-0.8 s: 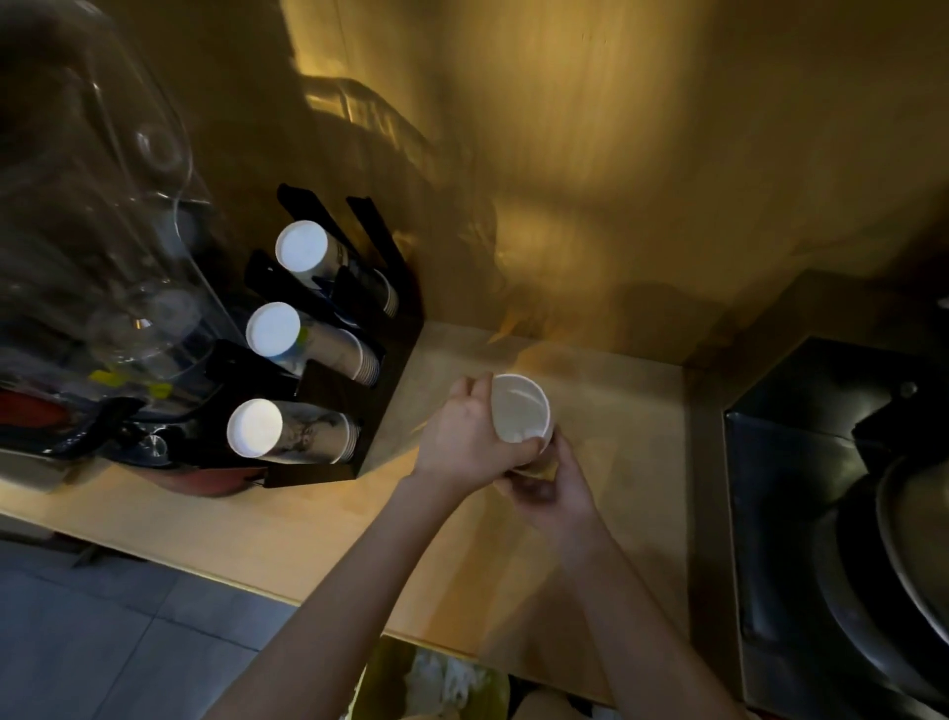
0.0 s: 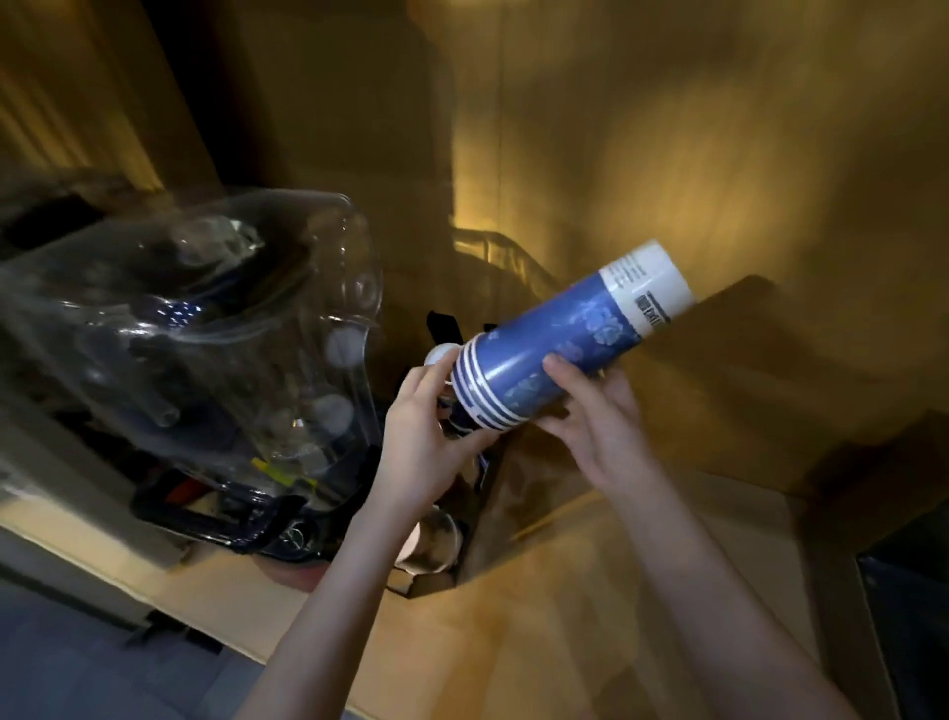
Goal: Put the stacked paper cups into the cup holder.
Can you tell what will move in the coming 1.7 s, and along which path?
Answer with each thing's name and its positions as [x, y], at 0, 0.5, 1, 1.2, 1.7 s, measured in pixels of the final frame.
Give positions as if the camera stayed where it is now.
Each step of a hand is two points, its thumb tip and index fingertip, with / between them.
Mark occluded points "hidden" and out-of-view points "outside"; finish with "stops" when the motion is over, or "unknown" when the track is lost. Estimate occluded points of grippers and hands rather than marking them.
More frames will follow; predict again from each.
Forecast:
stack of blue and white paper cups: [569, 337] [459, 301] [452, 335] [457, 341] [454, 360]
left hand: [497, 431]/[462, 340] [455, 390]/[423, 328] [448, 384]/[425, 336] [447, 350]/[423, 303] [461, 380]/[444, 335]
right hand: [539, 366]/[561, 326] [426, 341]/[474, 284] [435, 376]/[468, 311] [441, 386]/[476, 329] [450, 388]/[465, 352]

